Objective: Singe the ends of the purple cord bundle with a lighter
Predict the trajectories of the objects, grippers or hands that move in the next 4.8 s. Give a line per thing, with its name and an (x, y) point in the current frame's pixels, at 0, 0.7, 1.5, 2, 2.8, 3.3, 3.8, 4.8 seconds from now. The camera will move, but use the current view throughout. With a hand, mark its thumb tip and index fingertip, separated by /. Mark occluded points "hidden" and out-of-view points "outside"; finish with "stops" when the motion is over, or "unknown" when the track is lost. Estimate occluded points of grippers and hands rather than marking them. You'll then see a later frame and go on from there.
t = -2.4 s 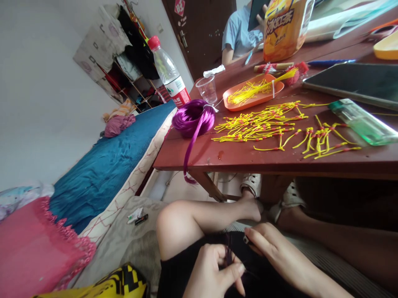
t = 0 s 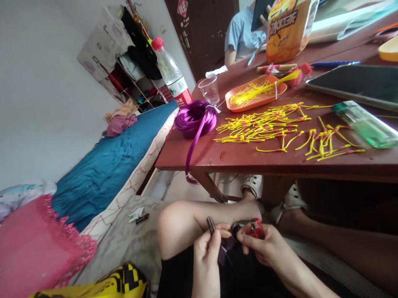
dark purple cord bundle: (223, 243) (235, 243) (230, 239) (228, 238) (222, 237) stops
left hand: (218, 228)/(229, 236) (247, 245)/(260, 258) (238, 237)/(248, 256) (235, 235)/(244, 255) (227, 234)/(234, 255) (228, 235)/(235, 258) stops
right hand: (233, 233)/(237, 240) (235, 235)/(251, 251) (236, 235)/(246, 249) (235, 238)/(242, 246) (245, 222)/(262, 246) stops

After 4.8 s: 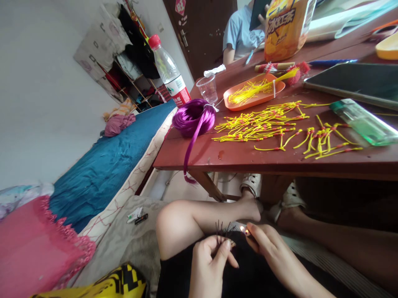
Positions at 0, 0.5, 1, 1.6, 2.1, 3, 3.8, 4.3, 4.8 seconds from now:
dark purple cord bundle: (223, 237) (225, 239) (225, 240) (227, 243) (226, 244) (224, 246) (233, 239) (232, 237) (231, 236)
red lighter: (249, 233) (250, 232) (251, 233) (251, 230) (252, 226) (254, 229) (256, 228) stops
left hand: (229, 235)/(236, 260) (234, 240)/(240, 255) (234, 240)/(239, 268) (236, 244)/(241, 269) (235, 244)/(241, 271) (217, 231)/(226, 236) (242, 243)/(239, 255) (237, 238)/(237, 251) (233, 236)/(233, 250)
right hand: (246, 221)/(261, 246) (247, 219)/(259, 241) (248, 219)/(261, 243) (248, 218)/(261, 241) (251, 216)/(260, 238) (234, 233)/(240, 242) (235, 233)/(248, 246) (234, 236)/(252, 245) (234, 234)/(249, 245)

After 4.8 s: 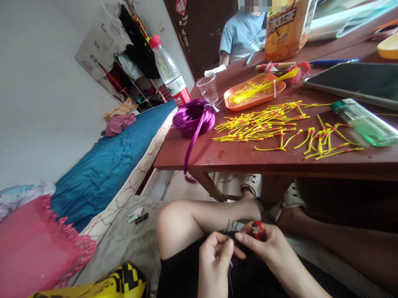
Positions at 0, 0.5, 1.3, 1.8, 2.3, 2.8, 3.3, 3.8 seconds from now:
dark purple cord bundle: (231, 236) (227, 238) (230, 241) (233, 242) (234, 244) (236, 246) (234, 244) (216, 248)
red lighter: (258, 229) (252, 232) (250, 231) (250, 231) (251, 230) (250, 232) (250, 232) (257, 217)
left hand: (233, 236)/(233, 249) (231, 238)/(230, 251) (235, 241)/(234, 254) (236, 242)/(235, 254) (236, 243)/(234, 256) (239, 246)/(235, 259) (237, 244)/(234, 256) (216, 230)/(216, 237)
right hand: (234, 234)/(249, 244) (247, 220)/(259, 244) (247, 219)/(259, 242) (247, 220)/(261, 243) (247, 219)/(262, 243) (250, 218)/(257, 243) (250, 219)/(254, 241) (249, 213)/(257, 232)

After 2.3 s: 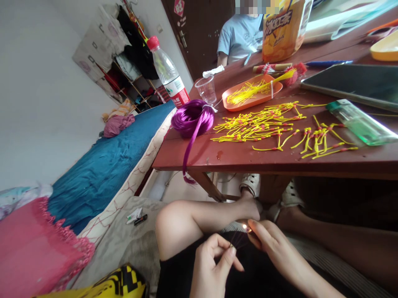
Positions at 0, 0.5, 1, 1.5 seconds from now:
dark purple cord bundle: (233, 244) (235, 246) (233, 244) (215, 249)
red lighter: (250, 230) (249, 232) (249, 231) (255, 217)
left hand: (235, 243)/(233, 256) (238, 246)/(234, 259) (236, 244)/(233, 256) (215, 230)/(215, 238)
right hand: (245, 218)/(261, 242) (249, 218)/(256, 243) (248, 219)/(253, 241) (247, 213)/(256, 232)

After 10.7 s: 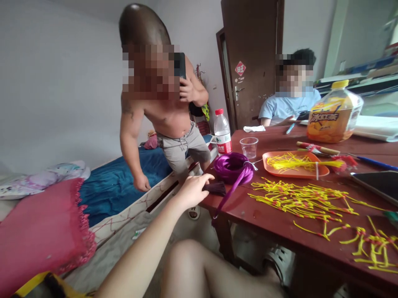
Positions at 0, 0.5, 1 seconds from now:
left hand: (205, 191)/(217, 178) (229, 212)/(227, 214) (232, 249)/(233, 239)

